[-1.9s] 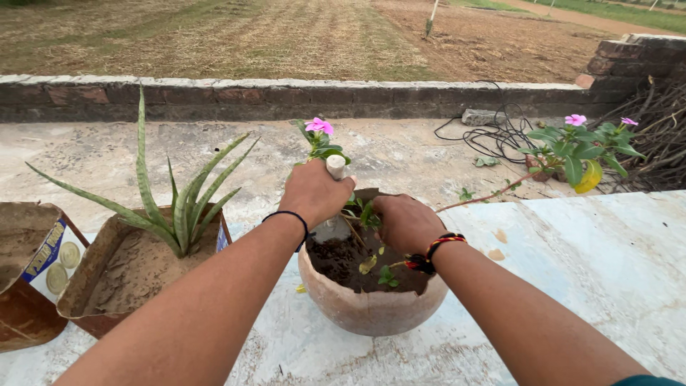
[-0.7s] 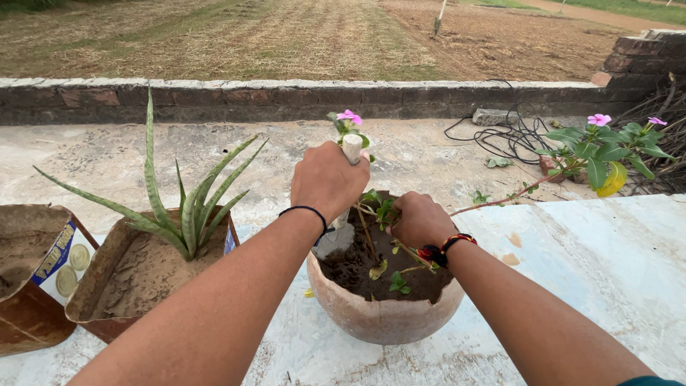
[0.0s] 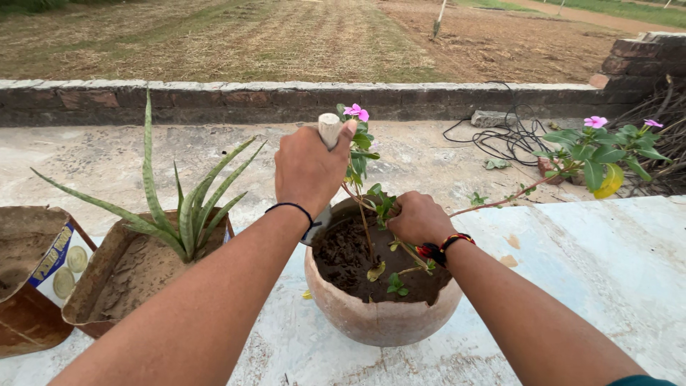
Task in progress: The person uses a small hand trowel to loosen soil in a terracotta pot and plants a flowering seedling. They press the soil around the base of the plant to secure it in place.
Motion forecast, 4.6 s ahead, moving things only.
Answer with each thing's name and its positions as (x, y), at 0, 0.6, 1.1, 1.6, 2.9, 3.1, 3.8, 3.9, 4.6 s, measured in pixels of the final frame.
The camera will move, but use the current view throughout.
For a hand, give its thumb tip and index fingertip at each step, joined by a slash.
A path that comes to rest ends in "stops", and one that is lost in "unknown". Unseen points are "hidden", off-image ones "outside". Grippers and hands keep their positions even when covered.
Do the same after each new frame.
hand trowel with pale handle: (320, 180) (297, 199) (311, 217) (325, 225) (302, 225) (299, 227) (300, 231) (299, 234) (300, 239)
left hand: (356, 125)/(333, 157) (334, 137)/(318, 148) (353, 214)/(335, 202) (357, 217)/(343, 207) (359, 218)/(344, 209) (358, 221)/(344, 214) (349, 231)/(342, 221) (348, 232)/(344, 222) (352, 239)/(341, 231)
right hand: (391, 224)/(396, 221) (393, 220)/(398, 217) (390, 217)/(398, 214) (392, 218)/(401, 213) (389, 221)/(398, 217) (389, 223)/(394, 221) (384, 231)/(389, 221) (384, 233)/(392, 224) (376, 239)/(394, 225)

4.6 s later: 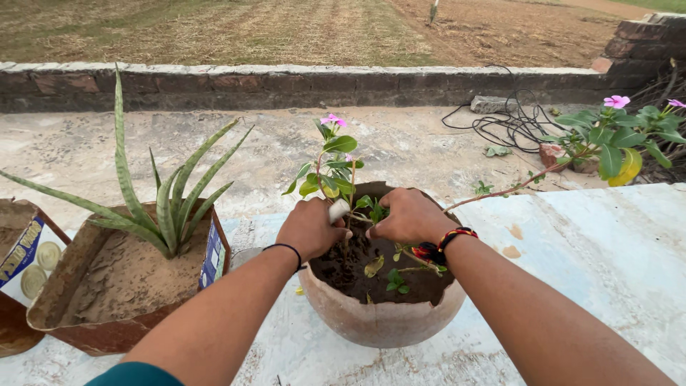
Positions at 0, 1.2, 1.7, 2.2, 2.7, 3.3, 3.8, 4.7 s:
hand trowel with pale handle: (289, 236) (328, 196) (342, 137) (389, 127) (402, 142) (410, 160) (412, 180) (415, 175)
left hand: (346, 235)/(334, 227) (368, 131)/(366, 147) (322, 53)/(336, 78) (381, 51)/(392, 69) (425, 96)/(418, 102) (421, 159)/(412, 150) (414, 174)/(412, 170) (418, 179)/(412, 172)
right hand: (372, 236)/(391, 221) (387, 180)/(407, 206) (400, 165)/(407, 170) (397, 165)/(404, 149) (392, 172)/(402, 164) (403, 209)/(423, 153) (419, 200)/(426, 161) (426, 200)/(426, 170)

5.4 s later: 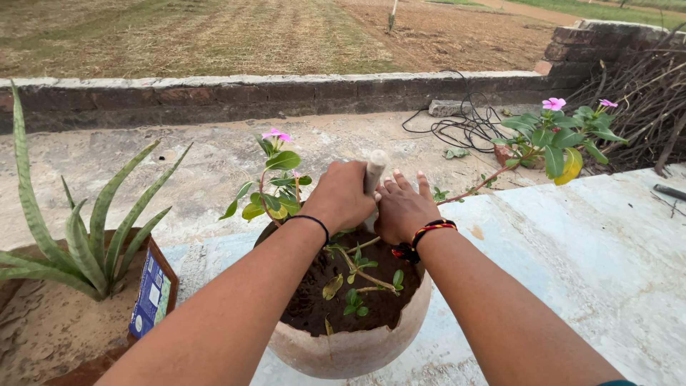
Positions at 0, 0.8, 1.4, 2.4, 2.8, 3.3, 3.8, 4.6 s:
right hand: (382, 219)/(376, 186) (390, 225)/(387, 203) (381, 228)/(380, 203) (386, 231)/(386, 216) (384, 237)/(388, 223) (390, 240)/(387, 225) (391, 240)/(392, 231) (387, 242)/(390, 236)

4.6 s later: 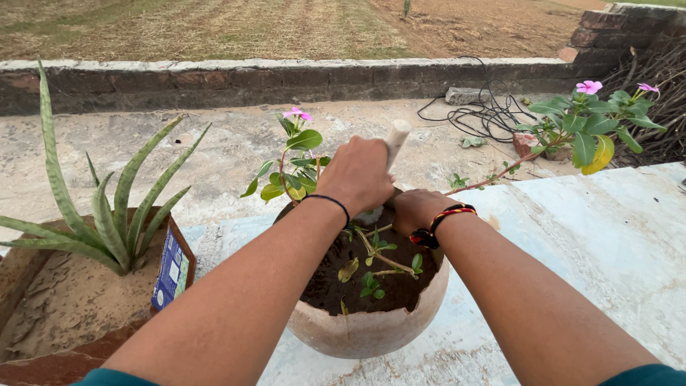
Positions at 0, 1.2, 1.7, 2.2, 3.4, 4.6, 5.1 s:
hand trowel with pale handle: (382, 174) (359, 170) (363, 161) (376, 171) (380, 164) (385, 170) (373, 165)
left hand: (390, 182)/(377, 173) (367, 173)/(363, 162) (374, 170)/(367, 160) (385, 180)/(380, 168) (390, 174)/(382, 160) (393, 170)/(384, 160) (389, 163)/(373, 156)
right hand: (404, 227)/(408, 221) (405, 229)/(414, 223) (405, 227)/(411, 223) (399, 223)/(404, 222) (399, 231)/(413, 224) (431, 231)/(428, 226) (426, 230)/(427, 225)

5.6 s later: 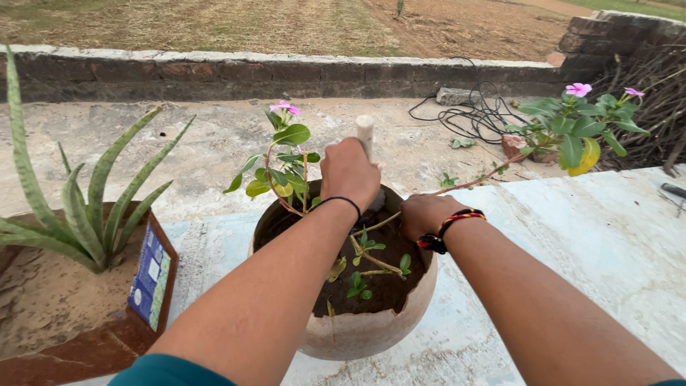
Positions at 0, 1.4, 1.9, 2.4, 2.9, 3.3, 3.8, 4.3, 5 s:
hand trowel with pale handle: (366, 167) (368, 153) (391, 154) (373, 161) (377, 174) (382, 187) (372, 182) (370, 175) (364, 161)
left hand: (379, 166)/(363, 159) (380, 141)/(362, 135) (398, 141)/(377, 103) (380, 151)/(367, 118) (389, 168)/(378, 147) (395, 177)/(388, 166) (383, 175)/(369, 165) (380, 171)/(364, 165) (378, 135)/(351, 133)
right hand: (412, 231)/(417, 228) (403, 204)/(407, 179) (424, 213)/(424, 194) (429, 221)/(428, 204) (422, 217)/(421, 196) (417, 216)/(415, 198) (413, 214)/(416, 199) (412, 212)/(411, 189) (411, 217)/(409, 195)

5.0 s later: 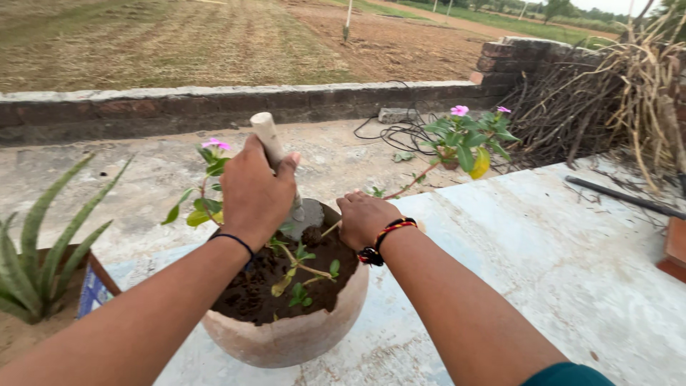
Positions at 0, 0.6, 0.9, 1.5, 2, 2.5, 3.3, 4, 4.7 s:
hand trowel with pale handle: (287, 180) (321, 207) (320, 205) (339, 215) (330, 206) (322, 217) (317, 218) (320, 206) (317, 195)
left hand: (296, 156)/(274, 156) (337, 193)/(322, 187) (336, 198)/(314, 190) (336, 218)/(350, 181) (310, 225)/(310, 203) (300, 243)/(304, 225) (295, 245)/(286, 244) (326, 204)/(317, 204) (319, 187)/(310, 192)
right hand: (344, 226)/(343, 206) (347, 236)/(344, 208) (355, 241)/(350, 210) (330, 235)/(340, 228) (326, 221)/(338, 215) (326, 234)/(333, 229) (314, 234)/(320, 225) (326, 239)/(338, 232) (354, 236)/(342, 217)

